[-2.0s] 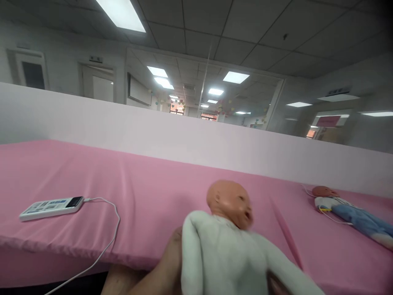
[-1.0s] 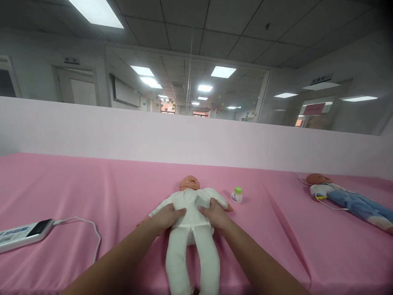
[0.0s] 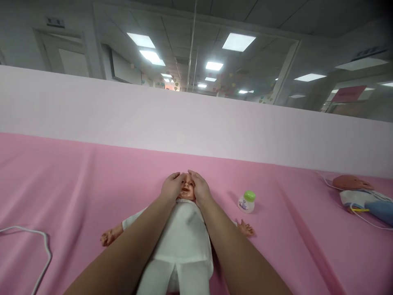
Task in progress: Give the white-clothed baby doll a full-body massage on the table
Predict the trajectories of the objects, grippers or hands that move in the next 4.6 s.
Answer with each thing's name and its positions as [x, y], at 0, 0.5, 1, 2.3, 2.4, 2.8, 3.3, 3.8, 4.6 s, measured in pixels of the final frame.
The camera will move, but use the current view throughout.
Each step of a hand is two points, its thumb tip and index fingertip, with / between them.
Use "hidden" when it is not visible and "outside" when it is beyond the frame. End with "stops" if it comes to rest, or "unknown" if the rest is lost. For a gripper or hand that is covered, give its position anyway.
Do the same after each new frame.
left hand: [186, 173]/[185, 173] [183, 175]/[182, 174] [182, 176]/[181, 173] [183, 177]/[183, 174] [181, 177]/[182, 174] [186, 180]/[183, 174] [181, 177]/[182, 174] [188, 182]/[184, 174] [187, 182]/[183, 174]
right hand: [192, 172]/[189, 170] [187, 178]/[190, 172] [192, 177]/[191, 171] [193, 177]/[193, 176] [194, 178]/[193, 175] [189, 182]/[193, 175] [194, 179]/[194, 174] [190, 182]/[195, 176] [190, 183]/[194, 176]

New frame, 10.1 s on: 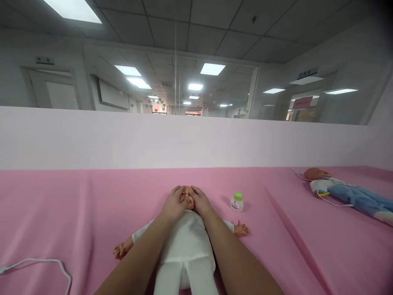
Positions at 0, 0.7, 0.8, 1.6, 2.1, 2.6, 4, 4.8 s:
left hand: [187, 198]/[185, 187] [184, 205]/[179, 194] [182, 203]/[178, 194] [180, 202]/[176, 194] [185, 205]/[181, 197] [176, 200]/[179, 196] [179, 203]/[179, 196] [161, 212]/[161, 209]

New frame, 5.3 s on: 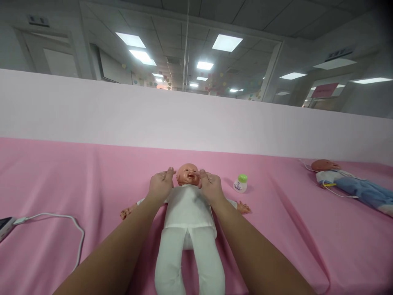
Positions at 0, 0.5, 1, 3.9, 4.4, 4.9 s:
left hand: [173, 171]/[174, 186] [167, 175]/[172, 179] [163, 175]/[158, 165] [209, 199]/[209, 182] [194, 174]/[189, 173] [177, 173]/[197, 174]
right hand: [201, 171]/[198, 187] [209, 175]/[203, 174] [208, 171]/[207, 165] [208, 166]/[192, 175] [192, 171]/[194, 174] [176, 205]/[177, 208]

